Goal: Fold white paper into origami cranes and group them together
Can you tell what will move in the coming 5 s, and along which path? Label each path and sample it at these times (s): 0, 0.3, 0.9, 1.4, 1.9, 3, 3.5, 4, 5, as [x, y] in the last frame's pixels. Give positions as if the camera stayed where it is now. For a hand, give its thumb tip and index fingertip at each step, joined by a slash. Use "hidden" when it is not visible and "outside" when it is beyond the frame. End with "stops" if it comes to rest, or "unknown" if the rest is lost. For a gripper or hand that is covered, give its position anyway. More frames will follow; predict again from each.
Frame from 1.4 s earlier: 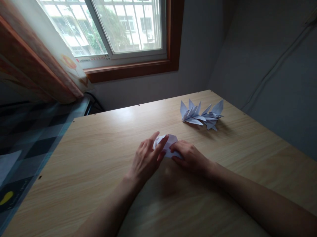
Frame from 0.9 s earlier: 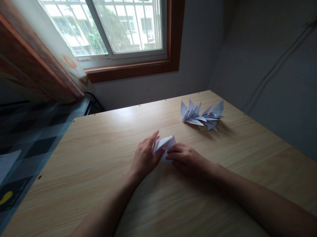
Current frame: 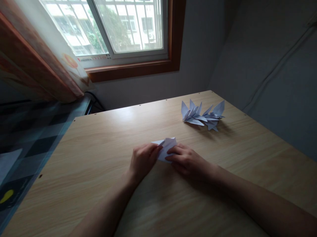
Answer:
partly folded white origami paper: [166, 149] [162, 146] [167, 149] [175, 145] [175, 142] [178, 145] [177, 147] [178, 140] [177, 144]
left hand: [160, 147]/[159, 151] [155, 141]/[154, 140] [155, 144]/[156, 146] [169, 160]/[173, 155] [170, 161]/[172, 157] [169, 162]/[175, 159] [168, 162]/[175, 160] [172, 164]/[175, 158] [174, 170]/[178, 163]
right hand: [173, 163]/[165, 161] [170, 174]/[164, 165] [167, 174]/[163, 157] [178, 159]/[171, 150] [185, 149]/[182, 151] [186, 155]/[183, 156] [187, 153]/[185, 155] [185, 146]/[186, 150] [180, 142]/[182, 144]

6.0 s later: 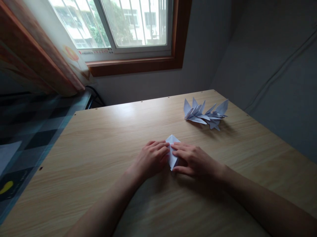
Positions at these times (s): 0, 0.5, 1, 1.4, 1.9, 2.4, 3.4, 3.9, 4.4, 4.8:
partly folded white origami paper: [173, 151] [172, 150] [173, 149] [171, 150] [168, 144] [174, 153] [177, 157] stops
left hand: [167, 155]/[171, 155] [166, 155]/[170, 154] [177, 170]/[172, 151] [167, 159]/[171, 150] [166, 144]/[164, 144] [165, 150]/[168, 139] [165, 149]/[168, 139] [169, 160]/[175, 153] [175, 171]/[177, 153] [166, 166]/[176, 155]
right hand: [175, 168]/[171, 157] [172, 170]/[170, 151] [178, 148]/[179, 134] [184, 141]/[185, 132] [177, 150]/[177, 134] [178, 149]/[175, 134] [182, 170]/[178, 156] [186, 170]/[178, 155] [186, 162]/[181, 153] [186, 162]/[181, 151]

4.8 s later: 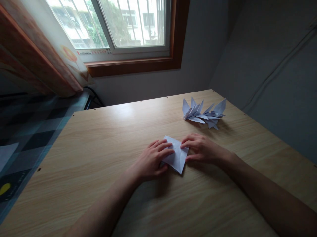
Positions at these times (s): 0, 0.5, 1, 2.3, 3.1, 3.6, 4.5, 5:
partly folded white origami paper: [177, 155] [172, 147] [166, 142] [167, 144] [167, 143] [165, 139] stops
left hand: [165, 166]/[175, 154] [161, 153]/[162, 155] [167, 154]/[164, 161] [158, 153]/[167, 150] [161, 151]/[158, 155] [160, 149]/[161, 142] [156, 144]/[153, 124] [153, 143]/[159, 140]
right hand: [185, 161]/[180, 150] [180, 154]/[187, 155] [163, 164]/[162, 159] [172, 154]/[172, 158] [175, 158]/[176, 160] [175, 159]/[171, 159] [173, 161]/[174, 164] [174, 161]/[174, 164]

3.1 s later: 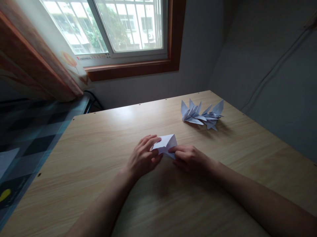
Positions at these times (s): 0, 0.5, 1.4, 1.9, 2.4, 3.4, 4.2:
left hand: [161, 154]/[157, 157] [159, 151]/[161, 144] [155, 146]/[152, 127] [152, 145]/[158, 143] [149, 147]/[161, 133] [161, 153]/[164, 153] [159, 155]/[165, 154]
right hand: [175, 161]/[176, 162] [175, 161]/[171, 161] [173, 163]/[174, 166] [173, 163]/[174, 166] [173, 163]/[174, 166] [171, 165]/[167, 161] [175, 152]/[168, 151]

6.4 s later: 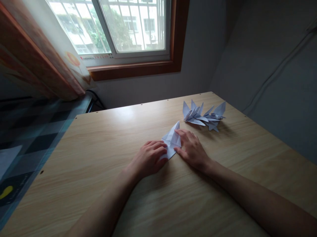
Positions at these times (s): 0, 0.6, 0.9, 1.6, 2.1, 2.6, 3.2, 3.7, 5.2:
partly folded white origami paper: [171, 142] [171, 142] [171, 142] [170, 144] [171, 141] [170, 141] [169, 140] [168, 143] [170, 148]
right hand: [175, 147]/[174, 133] [175, 147]/[174, 135] [175, 147]/[176, 132] [174, 142]/[175, 128] [176, 140]/[180, 125] [179, 140]/[175, 131] [179, 138]/[179, 132] [175, 139]/[171, 138] [170, 164]/[168, 142]

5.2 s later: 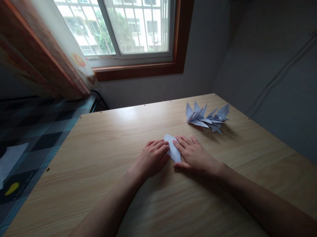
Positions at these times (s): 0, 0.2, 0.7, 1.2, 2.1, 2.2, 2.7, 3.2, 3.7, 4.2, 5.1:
partly folded white origami paper: [173, 149] [172, 151] [172, 152] [173, 152] [171, 156] [171, 157] [169, 151] [171, 149] [174, 150] [171, 150] [170, 150]
left hand: [168, 155]/[170, 152] [164, 155]/[170, 152] [163, 155]/[170, 153] [164, 154]/[170, 153] [163, 148]/[162, 149] [163, 148]/[163, 149] [164, 145]/[162, 141] [166, 147]/[165, 146] [160, 144]/[163, 145] [163, 149]/[163, 151] [163, 149]/[163, 141]
right hand: [173, 164]/[172, 142] [177, 156]/[172, 145] [181, 151]/[174, 146] [181, 149]/[175, 146] [178, 146]/[179, 149] [179, 145]/[179, 148] [178, 145]/[180, 144] [174, 147]/[173, 145] [185, 144]/[182, 146] [179, 145]/[175, 146] [179, 145]/[176, 144]

